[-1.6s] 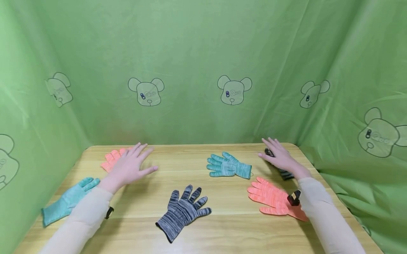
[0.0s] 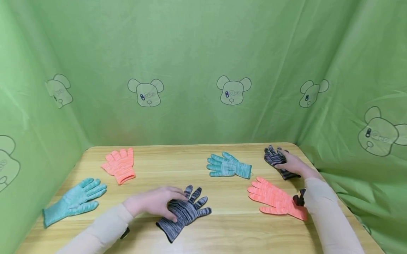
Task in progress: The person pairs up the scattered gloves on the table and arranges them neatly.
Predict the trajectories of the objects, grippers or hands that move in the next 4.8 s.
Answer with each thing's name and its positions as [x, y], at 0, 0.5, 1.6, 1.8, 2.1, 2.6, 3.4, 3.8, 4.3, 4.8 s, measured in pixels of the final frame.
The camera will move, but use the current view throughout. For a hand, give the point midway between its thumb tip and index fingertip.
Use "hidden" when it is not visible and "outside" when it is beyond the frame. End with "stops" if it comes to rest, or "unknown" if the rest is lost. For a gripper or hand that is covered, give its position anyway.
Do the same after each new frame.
black and gray striped glove: [182, 213] [182, 211] [175, 200] [174, 198] [172, 197] [172, 196] [171, 194] stops
left hand: [193, 208] [190, 209] [182, 201] [180, 200] [179, 199] unknown

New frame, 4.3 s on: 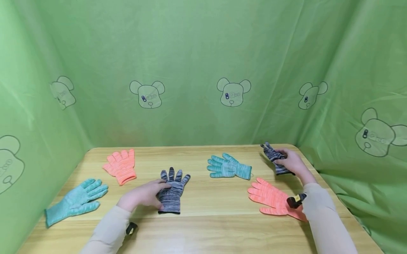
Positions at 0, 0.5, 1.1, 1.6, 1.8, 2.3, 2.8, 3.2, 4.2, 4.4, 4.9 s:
black and gray striped glove: [277, 158] [276, 158] [272, 158] [267, 158] [263, 158] [255, 158] [245, 158] [235, 160] [215, 164] [212, 164] [205, 163]
right hand: [283, 155] [282, 154] [279, 154] [275, 154] [272, 154] [264, 154] [254, 156] [244, 157] [223, 161] [220, 161] [214, 160]

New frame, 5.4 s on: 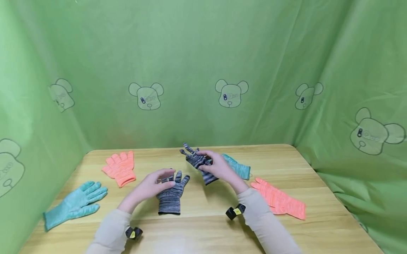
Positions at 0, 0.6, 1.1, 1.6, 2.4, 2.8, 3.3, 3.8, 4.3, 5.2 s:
black and gray striped glove: [198, 162] [191, 164] [187, 164] [184, 166] [183, 165] [181, 164] [180, 166] [177, 167] [176, 171] [173, 172]
left hand: [185, 175] [187, 167] [188, 164] [187, 165] [185, 164] [184, 163] [183, 163] [180, 162] [180, 164] [176, 163]
right hand: [208, 159] [200, 161] [196, 162] [194, 163] stops

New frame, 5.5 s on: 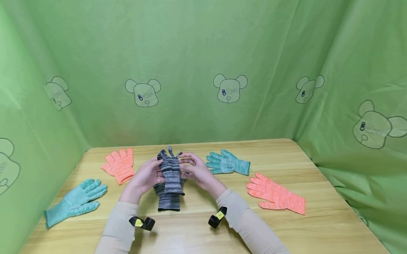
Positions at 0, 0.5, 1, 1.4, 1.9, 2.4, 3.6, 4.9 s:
black and gray striped glove: [171, 170] [170, 174] [171, 173] [171, 172] [169, 172] [169, 173] [169, 181] [169, 185]
left hand: [175, 160] [174, 164] [175, 162] [175, 163] [172, 163] [170, 163] [167, 173] [166, 177]
right hand: [190, 161] [191, 162] [190, 163] [193, 163] [194, 162] [193, 162] [192, 170] [192, 173]

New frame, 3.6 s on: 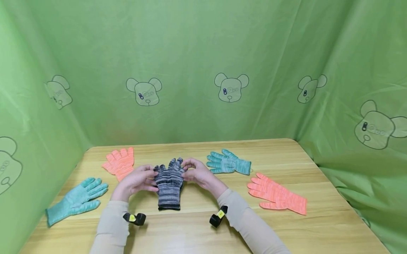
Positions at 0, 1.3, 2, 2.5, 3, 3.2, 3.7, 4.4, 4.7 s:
left hand: [168, 173] [167, 176] [165, 182] [166, 182] [169, 186] [169, 187] [167, 189] [165, 179] [162, 177]
right hand: [192, 170] [193, 173] [194, 174] [196, 171] [193, 175] [192, 178] [193, 179] [196, 173] [199, 169]

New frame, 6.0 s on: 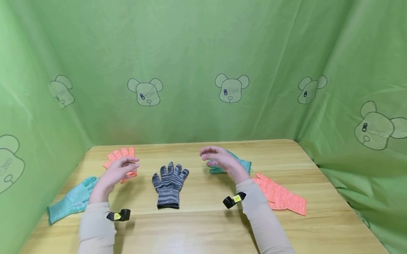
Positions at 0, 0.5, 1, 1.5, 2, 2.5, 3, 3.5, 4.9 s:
teal knit glove: [235, 162] [235, 162] [235, 162] [235, 162] [235, 162] [235, 162] [235, 162] [222, 163] [218, 167]
left hand: [150, 162] [144, 158] [134, 161] [121, 164] [108, 167] [105, 176] [104, 186] stops
right hand: [211, 154] [217, 149] [220, 148] [225, 147] [229, 150] [231, 152] [233, 157] [236, 160] [237, 163]

